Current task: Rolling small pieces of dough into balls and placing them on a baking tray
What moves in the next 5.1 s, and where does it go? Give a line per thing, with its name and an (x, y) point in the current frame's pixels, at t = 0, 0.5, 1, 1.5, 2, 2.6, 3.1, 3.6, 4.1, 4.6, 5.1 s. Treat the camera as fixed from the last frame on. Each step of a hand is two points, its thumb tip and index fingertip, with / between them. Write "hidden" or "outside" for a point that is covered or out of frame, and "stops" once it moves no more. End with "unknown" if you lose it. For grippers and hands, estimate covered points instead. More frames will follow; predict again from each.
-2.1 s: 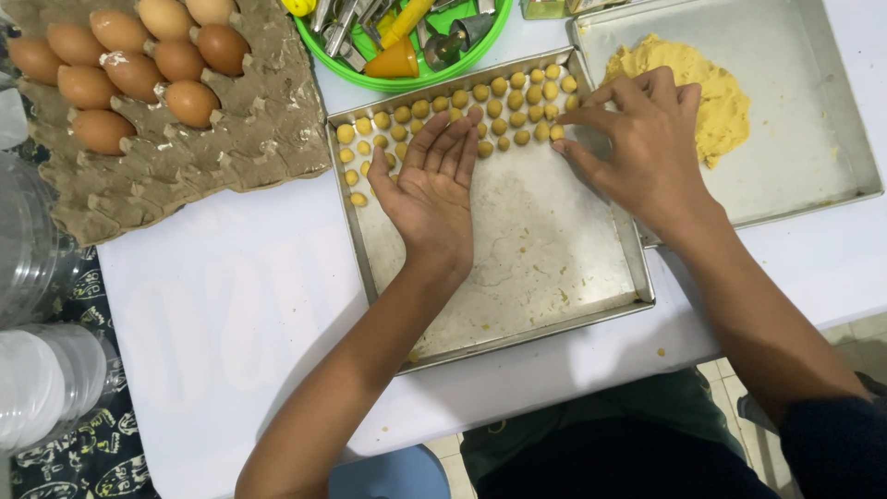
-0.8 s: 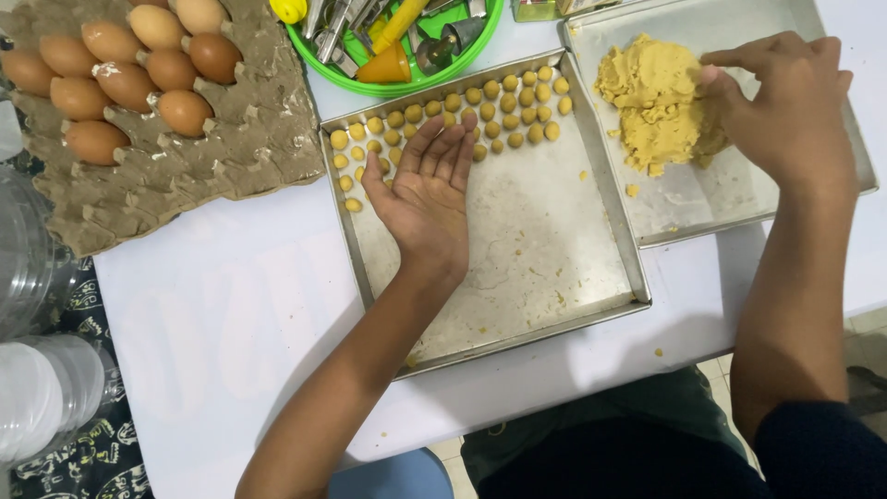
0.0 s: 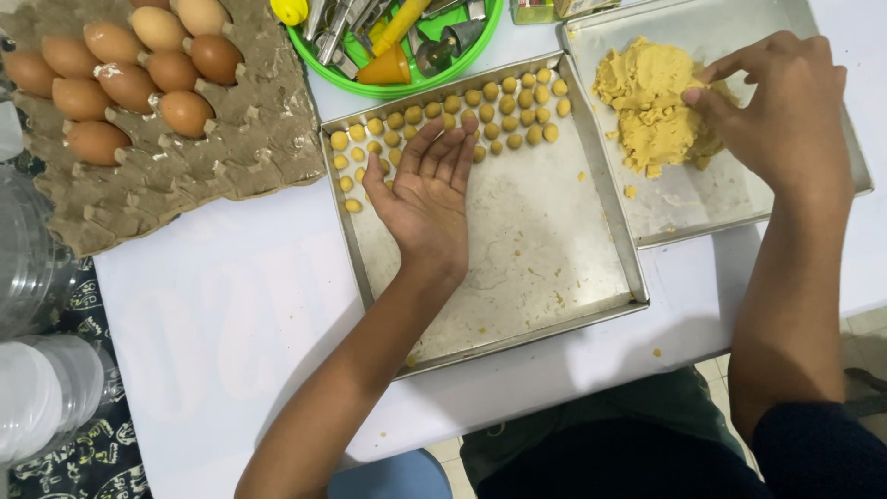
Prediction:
small yellow dough ball: hidden (707, 57) (494, 197) (479, 203) (474, 202) (473, 203) (473, 203) (478, 205) (484, 208) stops
tiny yellow dough scrap: hidden hidden hidden hidden hidden hidden (679, 74) (521, 165) (484, 197) hidden hidden
left hand: (372, 155)/(439, 126) (376, 155)/(446, 123) (417, 140)/(518, 128) (413, 141)/(519, 128) (404, 142)/(509, 129) (404, 142)/(510, 130) (405, 142)/(510, 130) (421, 138)/(517, 129) (429, 137)/(527, 137) (435, 139)/(536, 142) (428, 138)/(530, 134)
right hand: (687, 96)/(705, 83) (698, 50)/(712, 51) (512, 205)/(516, 192) (593, 108)/(597, 86) (668, 104)/(692, 76) (671, 103)/(692, 77) (664, 88)/(692, 82) (527, 184)/(534, 159) (505, 205)/(488, 192) (484, 216)/(493, 204) (486, 221)/(470, 195)

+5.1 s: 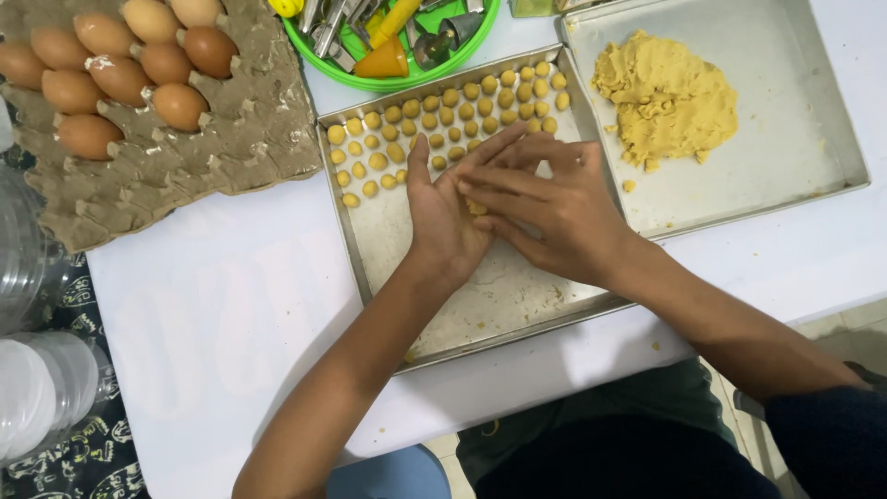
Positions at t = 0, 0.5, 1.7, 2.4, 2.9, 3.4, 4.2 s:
small yellow dough ball: (475, 207) (473, 211) (486, 187) (487, 185) (488, 183) (490, 197) hidden
right hand: (480, 215)/(464, 189) (481, 244)/(471, 213) (498, 224)/(483, 166) (496, 279)/(458, 205) (524, 227)/(484, 172) (526, 275)/(479, 225) (501, 250)/(476, 167)

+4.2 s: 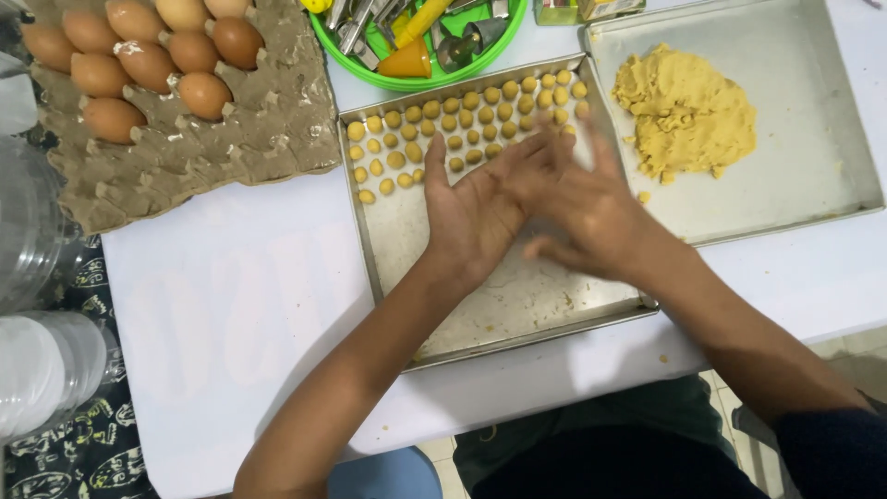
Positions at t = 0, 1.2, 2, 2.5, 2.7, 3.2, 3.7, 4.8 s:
small yellow dough ball: hidden (608, 109) (588, 122) (588, 123) stops
left hand: (437, 132)/(546, 130) (434, 132)/(530, 123) (431, 130)/(527, 122) (430, 131)/(526, 124) (429, 131)/(527, 123) (424, 131)/(518, 122) stops
right hand: (518, 253)/(498, 169) (593, 127)/(626, 105) (578, 135)/(590, 104) (578, 137)/(592, 104) (582, 121)/(594, 110) (651, 94)/(655, 79) (673, 101)/(688, 69) (689, 110)/(713, 83)

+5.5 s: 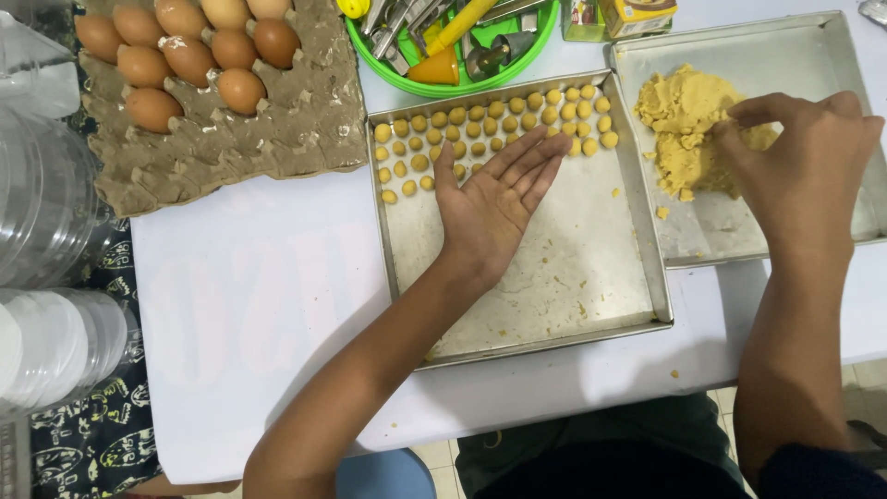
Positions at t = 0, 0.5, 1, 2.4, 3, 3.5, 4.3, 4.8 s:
small yellow dough ball: hidden (739, 96) (708, 104) (539, 196) (515, 208) (510, 206) (516, 209) (515, 213)
left hand: (451, 138)/(543, 130) (451, 136)/(544, 130) (458, 137)/(545, 132) (466, 138)/(566, 137) (477, 139)/(569, 140) (468, 141)/(557, 136) (477, 138)/(566, 138) (477, 140)/(567, 141)
right hand: (719, 127)/(730, 119) (729, 99)/(746, 99) (695, 113)/(702, 104) (548, 209)/(561, 189) (616, 146)/(595, 133) (688, 119)/(691, 109) (551, 207)/(557, 196) (519, 222)/(510, 211)

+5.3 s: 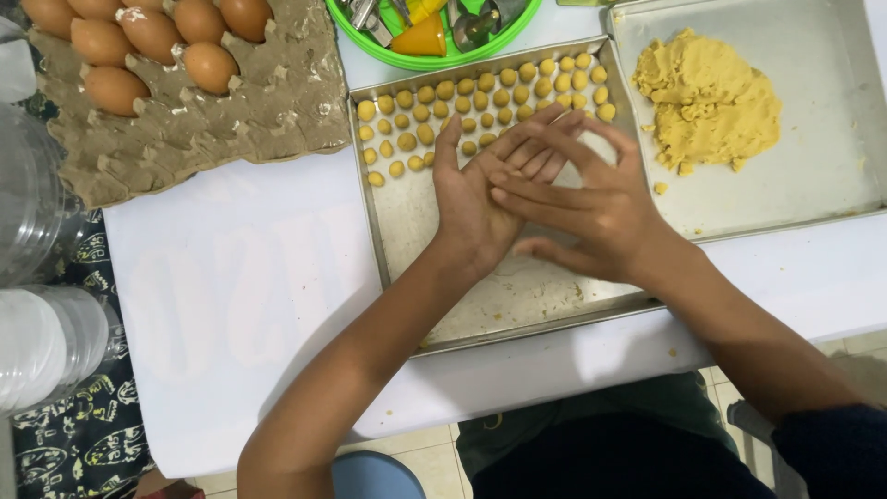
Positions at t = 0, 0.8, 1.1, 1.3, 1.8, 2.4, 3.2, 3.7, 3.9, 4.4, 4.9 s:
small yellow dough ball: (511, 184) (520, 170) (529, 161) (522, 175) (526, 157) hidden hidden (522, 161) (513, 204) (499, 195) (523, 199)
left hand: (457, 112)/(558, 111) (465, 109)/(575, 111) (465, 111)/(577, 114) (437, 111)/(560, 104) (468, 109)/(572, 112) (456, 111)/(553, 105) (467, 111)/(572, 118) (464, 106)/(571, 116) (450, 109)/(562, 111) (454, 111)/(561, 110) (472, 110)/(566, 120)
right hand: (504, 243)/(498, 194) (516, 217)/(520, 151) (522, 201)/(531, 133) (536, 253)/(511, 203) (529, 204)/(530, 126) (547, 219)/(518, 164) (527, 264)/(504, 163) (525, 215)/(530, 136) (545, 256)/(518, 202) (527, 199)/(537, 150) (524, 207)/(537, 185)

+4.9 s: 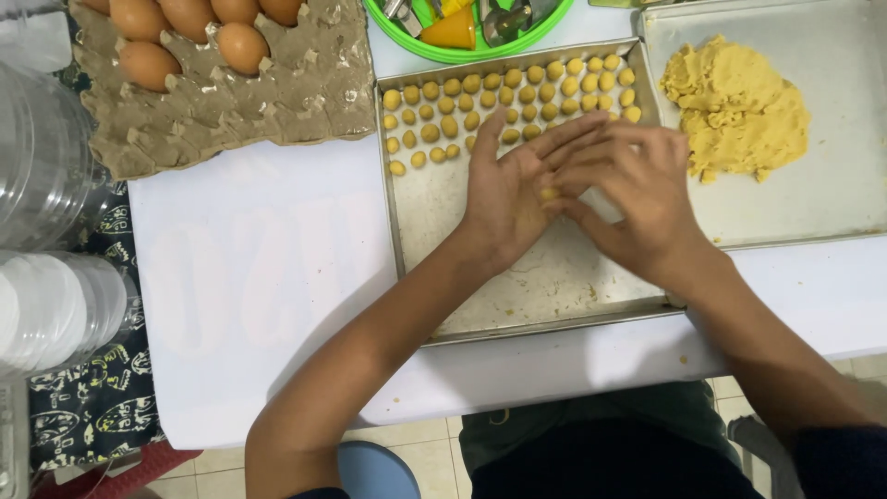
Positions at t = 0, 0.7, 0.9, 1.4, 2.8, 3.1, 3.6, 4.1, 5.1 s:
small yellow dough ball: (549, 194) (436, 165) (408, 179) (396, 192) stops
left hand: (501, 103)/(594, 119) (647, 233)/(686, 318) (651, 237)/(673, 325) (643, 213)/(670, 332) (547, 122)/(637, 155) (544, 120)/(634, 151) (536, 119)/(627, 147) (531, 118)/(622, 141) (530, 115)/(616, 124)
right hand: (546, 204)/(562, 182) (441, 170)/(436, 159) (416, 187)/(406, 171) (399, 189)/(402, 183) (746, 88)/(757, 46) (755, 80)/(762, 57) (755, 77)/(771, 72) (772, 72)/(783, 70) (777, 61)/(781, 52)

